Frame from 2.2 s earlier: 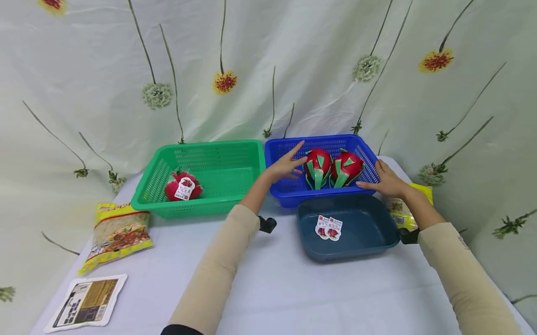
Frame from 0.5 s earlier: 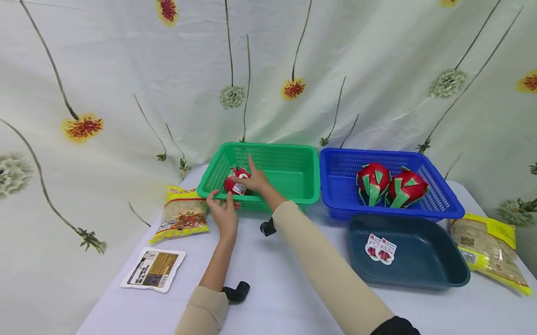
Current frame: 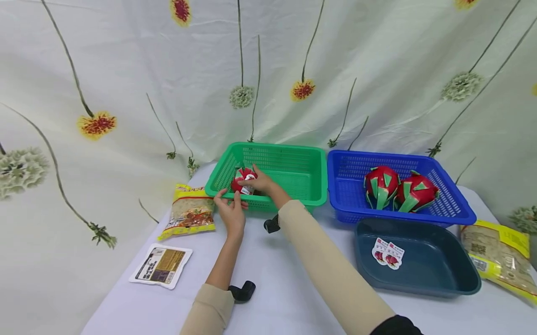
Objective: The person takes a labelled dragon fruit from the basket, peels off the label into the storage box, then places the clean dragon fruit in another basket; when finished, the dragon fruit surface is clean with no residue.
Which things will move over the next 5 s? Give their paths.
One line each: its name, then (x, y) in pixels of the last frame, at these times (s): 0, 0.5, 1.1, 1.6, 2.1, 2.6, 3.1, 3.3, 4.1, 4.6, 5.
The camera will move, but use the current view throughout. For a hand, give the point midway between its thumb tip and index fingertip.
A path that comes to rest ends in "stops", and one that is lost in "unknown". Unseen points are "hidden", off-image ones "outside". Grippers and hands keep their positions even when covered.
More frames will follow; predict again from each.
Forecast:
red dragon fruit with green tips: (244, 181) (246, 179) (241, 181) (240, 183) (248, 181) (279, 163) (315, 231) (308, 262) (293, 241) stops
white and red fruit label: (248, 184) (241, 182) (232, 184) (234, 184) (238, 182) (274, 164) (314, 241) (310, 273) (305, 242) stops
left hand: (221, 190) (221, 190) (221, 190) (221, 190) (221, 190) (222, 188) (222, 188) (222, 188) (222, 188) (246, 189) (289, 234)
right hand: (236, 172) (240, 168) (228, 170) (228, 174) (235, 171) (271, 152) (310, 220) (303, 249) (301, 226) stops

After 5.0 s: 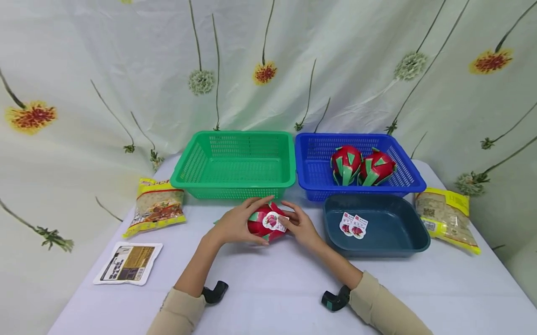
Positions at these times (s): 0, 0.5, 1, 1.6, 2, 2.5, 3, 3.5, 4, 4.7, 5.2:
red dragon fruit with green tips: (265, 222) (265, 220) (266, 218) (270, 219) (271, 222) (275, 223) (275, 223) (275, 222) (275, 222) (277, 223) hidden
white and red fruit label: (275, 221) (274, 220) (277, 218) (279, 219) (281, 222) (325, 206) (378, 228) (372, 228) stops
left hand: (259, 218) (260, 219) (261, 216) (265, 218) (266, 221) stops
right hand: (269, 210) (275, 209) (277, 209) (281, 213) (281, 216) (327, 198) (367, 212) (359, 221) (360, 219) (364, 216) unknown

